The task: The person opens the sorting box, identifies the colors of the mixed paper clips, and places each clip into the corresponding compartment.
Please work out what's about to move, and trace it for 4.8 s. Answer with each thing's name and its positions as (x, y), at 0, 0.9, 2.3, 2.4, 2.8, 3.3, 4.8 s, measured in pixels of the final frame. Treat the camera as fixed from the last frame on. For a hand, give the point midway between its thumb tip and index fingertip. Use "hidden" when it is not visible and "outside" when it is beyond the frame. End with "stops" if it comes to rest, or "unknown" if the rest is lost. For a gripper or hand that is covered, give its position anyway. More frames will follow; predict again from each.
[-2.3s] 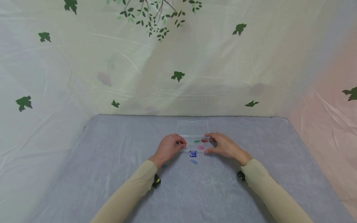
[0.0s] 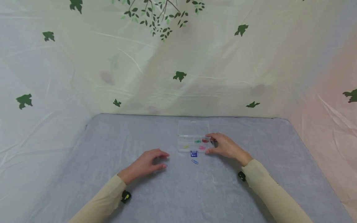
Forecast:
blue paper clip: hidden (164, 164) (174, 153) (175, 152) (182, 146) (187, 138) hidden
left hand: (168, 162) (165, 164) (174, 155) (176, 153) (182, 146) (187, 139) (192, 141)

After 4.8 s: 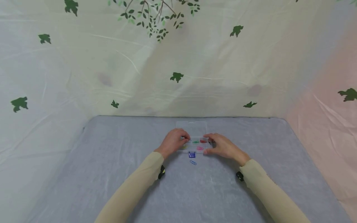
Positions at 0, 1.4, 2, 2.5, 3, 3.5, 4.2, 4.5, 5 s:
blue paper clip: (193, 162) hidden hidden hidden hidden (190, 161) (188, 146) (189, 141) hidden
left hand: (190, 140) (199, 159) (195, 163) (193, 167) (191, 168) (189, 161) (188, 147) (189, 142) (190, 137)

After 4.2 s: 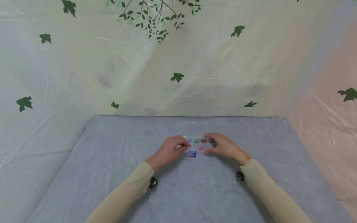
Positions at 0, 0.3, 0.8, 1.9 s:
left hand: (189, 148) (190, 143) (191, 137) unknown

